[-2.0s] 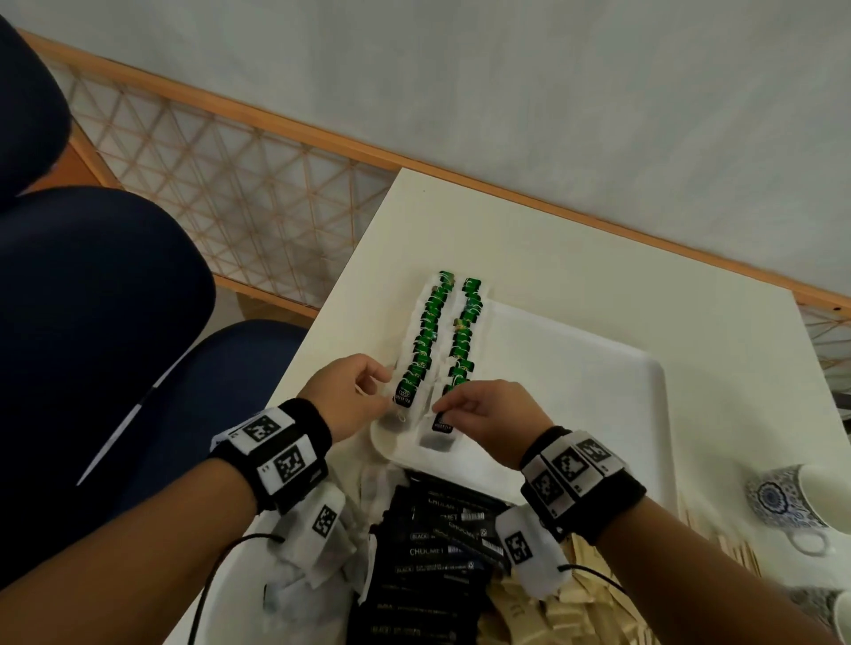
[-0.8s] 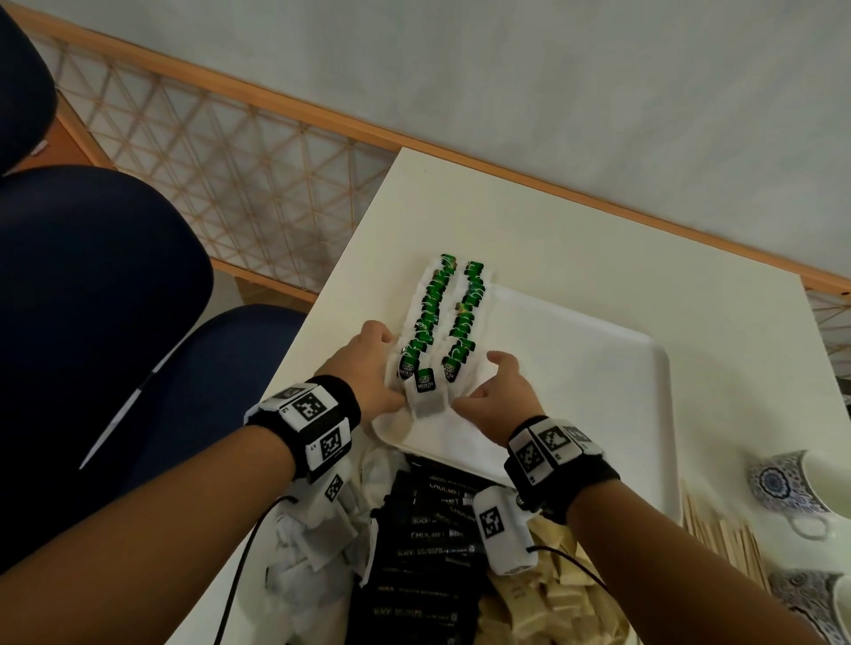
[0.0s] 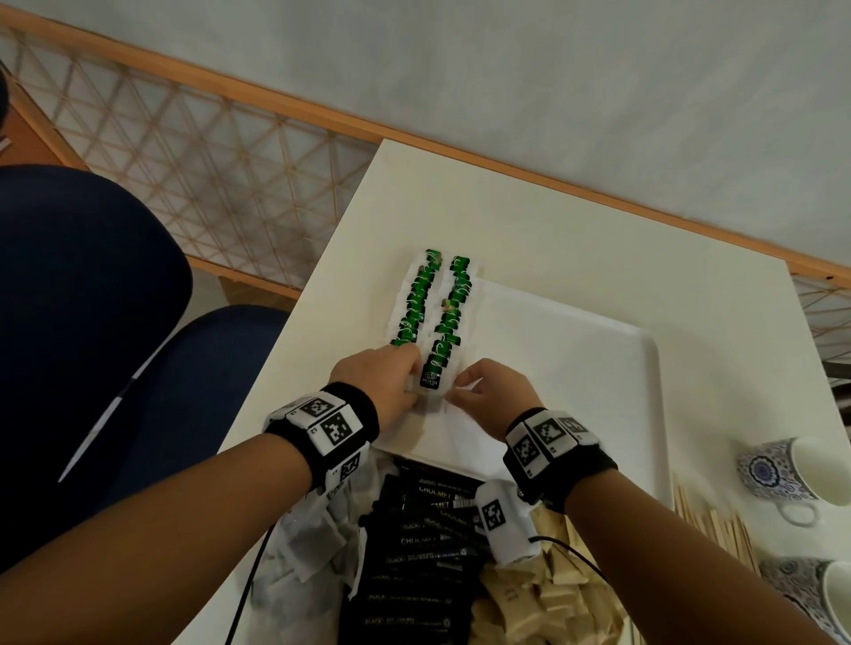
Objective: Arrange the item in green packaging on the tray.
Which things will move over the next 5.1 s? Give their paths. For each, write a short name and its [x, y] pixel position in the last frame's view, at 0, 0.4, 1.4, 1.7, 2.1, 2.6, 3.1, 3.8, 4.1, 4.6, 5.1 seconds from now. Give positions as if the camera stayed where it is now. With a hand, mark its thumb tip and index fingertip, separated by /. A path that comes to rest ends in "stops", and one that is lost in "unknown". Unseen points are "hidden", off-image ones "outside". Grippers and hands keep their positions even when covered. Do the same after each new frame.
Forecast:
bunch of white tea bags: [364, 481] [364, 481] [364, 481] [364, 481] [364, 481] [304, 504] [338, 503] [348, 449] [349, 447] [316, 415] [316, 405]
green-tagged tea bag: hidden hidden hidden hidden hidden hidden [413, 508] [450, 475] [457, 446] [435, 411] [399, 409]
left hand: [424, 389]/[417, 370] [426, 387]/[422, 375] [382, 326]/[374, 280] [391, 397]/[374, 314] [373, 383]/[371, 345] [308, 578]/[257, 499] [329, 558]/[316, 545] [372, 493]/[310, 435] [347, 489]/[334, 462] [333, 449]/[345, 418] [333, 425]/[340, 400]
right hand: [445, 388]/[459, 384] [466, 376]/[455, 372] [483, 354]/[489, 329] [461, 371]/[470, 343] [447, 386]/[434, 366] [360, 572]/[339, 559] [421, 501]/[402, 496] [466, 466]/[437, 463] [473, 435]/[453, 415] [473, 400]/[430, 389] [413, 384]/[388, 397]

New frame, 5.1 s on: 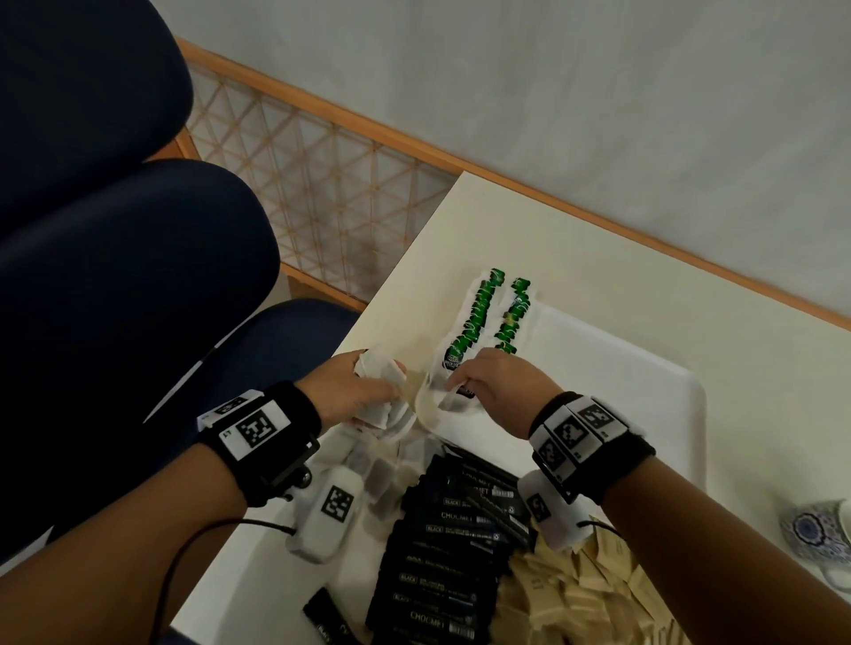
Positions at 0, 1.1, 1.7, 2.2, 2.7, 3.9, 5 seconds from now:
bunch of white tea bags: [380, 384] [422, 391] [398, 389] [389, 389] [405, 405] [412, 398] [398, 399]
green-tagged tea bag: hidden [441, 383] [477, 388] [476, 391] hidden hidden hidden
left hand: [403, 393]/[409, 376] [465, 408]/[430, 405] [417, 401]/[422, 380] [414, 381]/[417, 360] [436, 382]/[439, 365] [437, 399]/[444, 393] [417, 367]/[422, 361]
right hand: [472, 375]/[447, 385] [448, 371]/[439, 370] [484, 374]/[477, 369] [486, 377]/[481, 373] [436, 418]/[436, 372] [455, 383]/[444, 377] [451, 373]/[443, 357]

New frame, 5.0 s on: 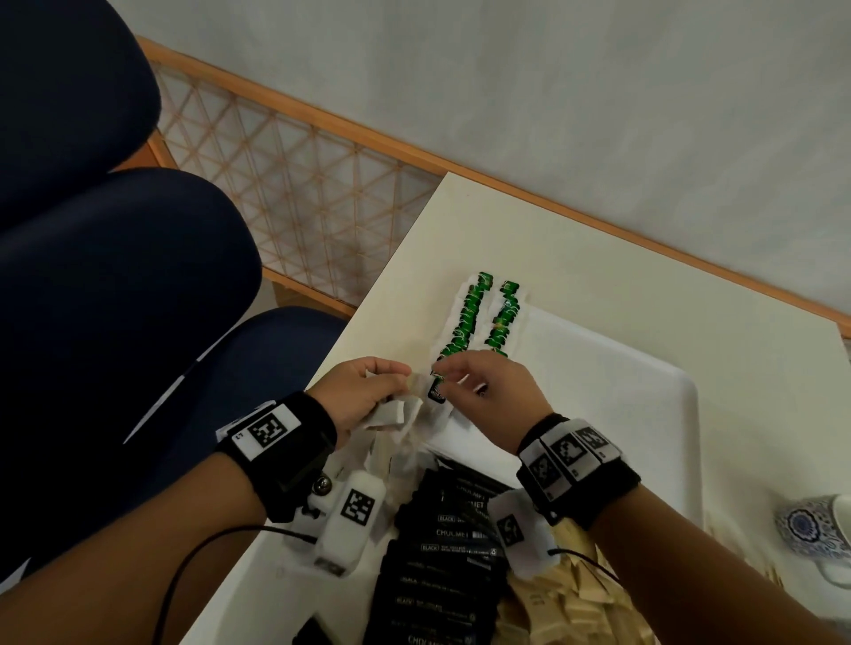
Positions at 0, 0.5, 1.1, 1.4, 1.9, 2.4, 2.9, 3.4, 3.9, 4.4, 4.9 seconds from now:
bunch of white tea bags: [388, 411] [403, 434] [403, 443] [408, 442] [374, 425] [368, 415] [382, 416] [398, 419] [398, 430] [400, 428] [361, 405]
green-tagged tea bag: hidden hidden [448, 418] [447, 416] [462, 425] [462, 409] [466, 401] hidden hidden hidden hidden
green-tagged tea bag: hidden hidden hidden hidden hidden hidden hidden [432, 419] [442, 404] [437, 397] [462, 427]
left hand: [405, 381]/[410, 374] [426, 390]/[438, 395] [445, 395]/[443, 418] [443, 406]/[442, 418] [394, 381]/[406, 402] [386, 381]/[400, 391] [386, 398]/[407, 391] [409, 408]/[421, 393] [433, 415]/[437, 406] [433, 404]/[432, 400] [364, 399]/[384, 371]
right hand: [440, 385]/[432, 370] [439, 434]/[428, 426] [461, 402]/[451, 397] [435, 444]/[433, 404] [475, 411]/[463, 409] [473, 395]/[463, 388] [454, 427]/[453, 434] [421, 434]/[410, 406] [449, 390]/[439, 379] [445, 399]/[435, 380] [480, 412]/[456, 407]

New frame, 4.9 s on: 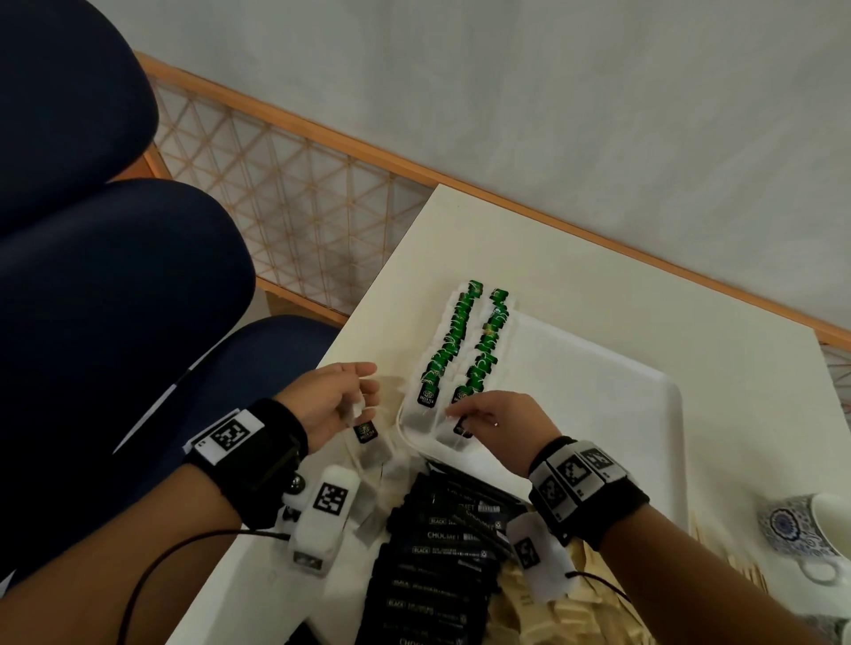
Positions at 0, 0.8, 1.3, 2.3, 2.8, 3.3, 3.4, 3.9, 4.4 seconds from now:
green-tagged tea bag: [371, 443] hidden hidden [370, 442] [390, 439] [395, 456] [388, 451] [393, 454] [393, 461]
left hand: [356, 403]/[377, 376] [399, 355]/[442, 398] [390, 413]/[396, 406] [343, 541]/[338, 480] [375, 437]/[380, 426] [397, 501]/[376, 418] [398, 493]/[377, 435] [373, 448]/[382, 430] [368, 440]/[395, 435]
right hand: [470, 416]/[447, 411] [409, 415]/[396, 389] [450, 392]/[423, 380] [444, 422]/[425, 416] [427, 439]/[410, 437] [389, 468]/[388, 431] [396, 454]/[392, 430] [406, 454]/[390, 433] [401, 444]/[405, 444]

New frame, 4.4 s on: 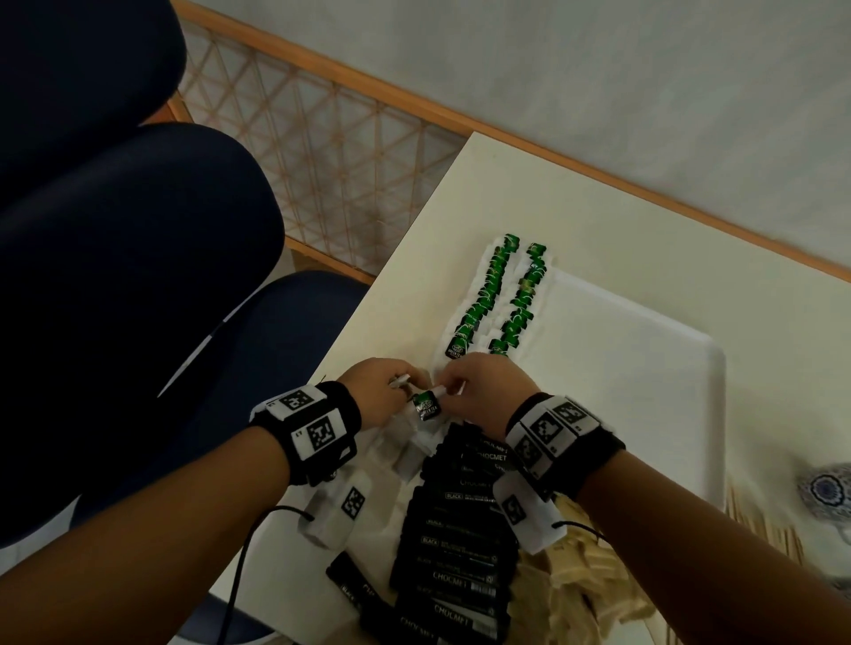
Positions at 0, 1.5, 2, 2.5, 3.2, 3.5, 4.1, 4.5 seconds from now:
green-tagged tea bag: [427, 411] [491, 384] hidden hidden [504, 354] stops
green-tagged tea bag: hidden [420, 401] [459, 362] [454, 376] [465, 375] [463, 368] [462, 354] [458, 357]
green-tagged tea bag: hidden hidden [432, 355] [410, 362] [430, 359] [438, 358] [446, 351] [437, 341]
left hand: [402, 390]/[429, 386] [420, 410]/[407, 401] [458, 376]/[454, 361] [427, 384]/[419, 370] [462, 387]/[440, 360] [454, 376]/[442, 355] [461, 365]/[450, 342] [446, 348]/[440, 344]
right hand: [436, 394]/[439, 394] [499, 366]/[493, 361] [466, 369]/[452, 337] [465, 366]/[456, 356] [484, 409]/[468, 407] [483, 400]/[469, 382] [477, 397]/[465, 373] [472, 390]/[450, 364]

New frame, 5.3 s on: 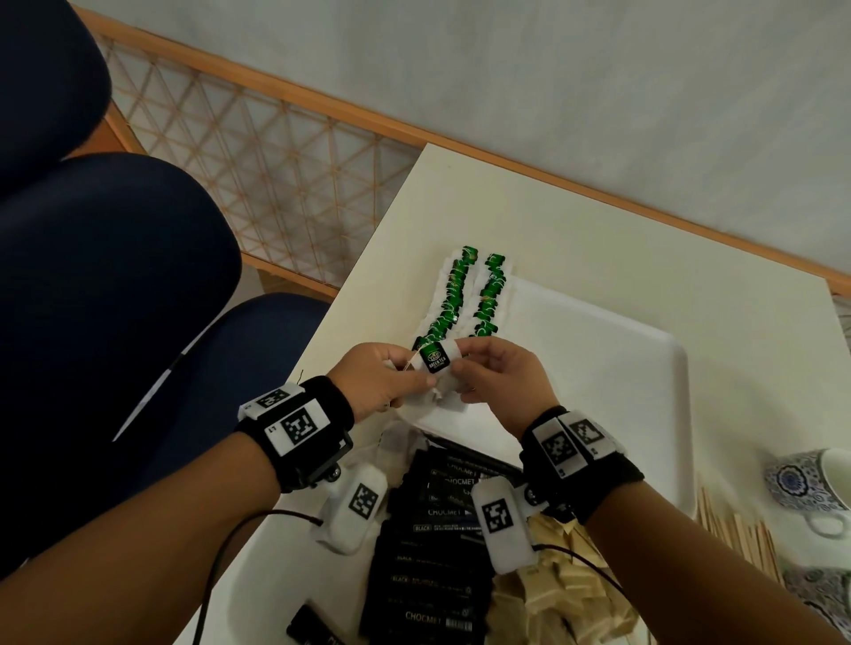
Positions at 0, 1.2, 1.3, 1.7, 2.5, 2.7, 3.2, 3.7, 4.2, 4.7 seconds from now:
row of green-tagged tea bags: [489, 298] [489, 298] [489, 298] [489, 298] [489, 298] [489, 298] [489, 298] [489, 298] [485, 315] [483, 316]
green-tagged tea bag: [436, 359] [453, 403] [457, 402] [448, 397] [448, 397] [448, 397] [448, 397] [448, 397] [460, 382] [461, 386]
green-tagged tea bag: hidden [379, 360] [396, 362] [416, 367] [429, 385] [420, 400] [421, 389] [417, 386] [424, 389] [427, 390]
left hand: [436, 379]/[435, 374] [368, 366]/[387, 347] [392, 373]/[397, 348] [412, 363]/[410, 346] [427, 394]/[428, 393] [404, 399]/[402, 402] [424, 396]/[392, 357] [426, 396]/[402, 360] [419, 366]/[413, 345] [431, 415]/[410, 328]
right hand: [453, 364]/[450, 350] [468, 382]/[458, 377] [472, 381]/[459, 376] [459, 385]/[443, 333] [435, 365]/[425, 362] [421, 379]/[415, 380] [441, 383]/[439, 380] [440, 420]/[419, 404] [456, 407]/[479, 397] [450, 414]/[484, 388]

